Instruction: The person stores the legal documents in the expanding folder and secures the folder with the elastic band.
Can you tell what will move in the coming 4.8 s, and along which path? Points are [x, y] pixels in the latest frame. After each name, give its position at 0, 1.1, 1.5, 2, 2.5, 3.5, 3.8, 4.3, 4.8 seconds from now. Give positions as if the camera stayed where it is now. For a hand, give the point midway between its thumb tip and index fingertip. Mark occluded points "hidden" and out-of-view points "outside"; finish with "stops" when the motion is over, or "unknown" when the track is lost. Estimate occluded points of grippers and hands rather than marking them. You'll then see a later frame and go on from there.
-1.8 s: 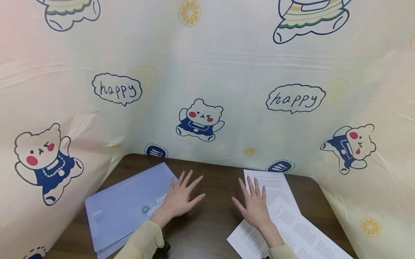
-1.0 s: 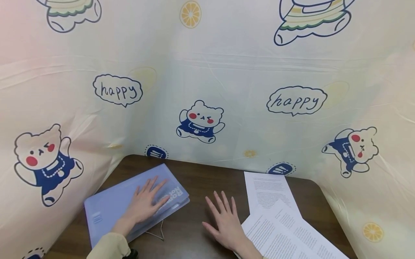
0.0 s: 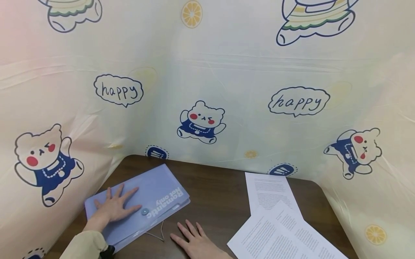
light blue expanding folder: [134, 209] [150, 211] [151, 212] [154, 215] [156, 217] stops
left hand: [131, 197] [148, 203] [149, 205] [152, 205] [154, 207] [155, 207] [155, 207] [155, 207] [156, 202]
right hand: [166, 249] [163, 246] [165, 248] [166, 249] [164, 258] outside stops

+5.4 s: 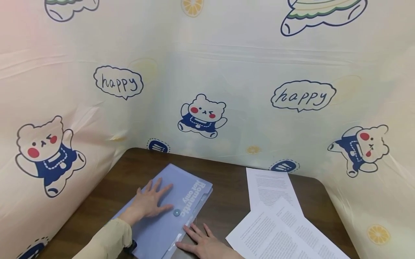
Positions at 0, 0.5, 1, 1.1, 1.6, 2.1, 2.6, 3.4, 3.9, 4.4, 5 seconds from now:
light blue expanding folder: [161, 213] [163, 214] [165, 216] [165, 216] [169, 218] [176, 218] [180, 220] [185, 222] stops
left hand: [166, 196] [182, 195] [189, 195] [190, 194] [199, 197] [202, 195] [204, 195] [208, 194] [211, 198] [211, 198] [209, 195]
right hand: [174, 256] [177, 258] outside outside [188, 255] [197, 250] [204, 250] [208, 255] stops

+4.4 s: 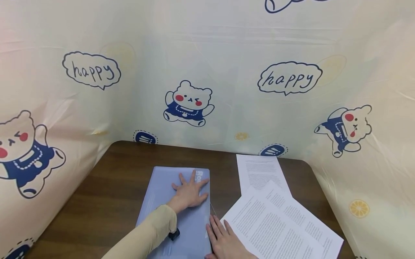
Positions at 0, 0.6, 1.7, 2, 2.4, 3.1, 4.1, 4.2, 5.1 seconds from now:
left hand: [201, 188] [199, 185] [187, 174] [179, 170] [172, 167] [162, 166] [159, 168] stops
right hand: [199, 242] [199, 242] [199, 241] [200, 241] [199, 241] [199, 242] [201, 237] [206, 231] [275, 213]

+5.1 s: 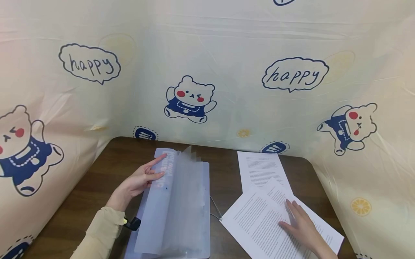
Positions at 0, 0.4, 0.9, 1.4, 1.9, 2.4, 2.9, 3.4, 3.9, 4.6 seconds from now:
stack of printed white documents: [266, 228] [266, 228] [265, 229] [268, 226] [267, 227] [259, 228] [255, 229] [249, 229] [248, 228] [255, 225]
right hand: [276, 211] [278, 218] [280, 219] [281, 220] [286, 220] [281, 221] [277, 224] [270, 228] [268, 227] [273, 217]

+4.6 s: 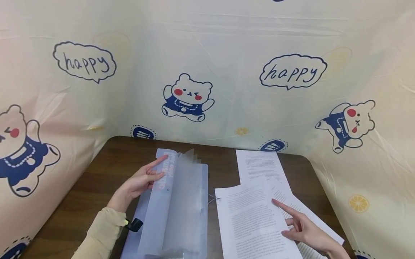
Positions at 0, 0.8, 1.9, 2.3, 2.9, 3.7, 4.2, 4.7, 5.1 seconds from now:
stack of printed white documents: [254, 224] [259, 214] [258, 209] [257, 200] [240, 201] [220, 198] [207, 198] [195, 198] [188, 199]
right hand: [272, 215] [270, 206] [274, 209] [278, 200] [259, 196] [235, 190] [223, 190] [210, 192] [200, 193]

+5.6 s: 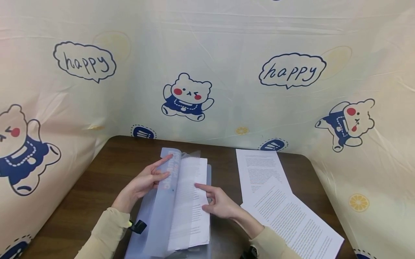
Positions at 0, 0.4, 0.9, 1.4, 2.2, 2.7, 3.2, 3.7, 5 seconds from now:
right hand: [192, 197] [185, 199] [183, 201] [183, 202] [236, 188] [269, 191] [288, 197] [293, 202] [297, 209]

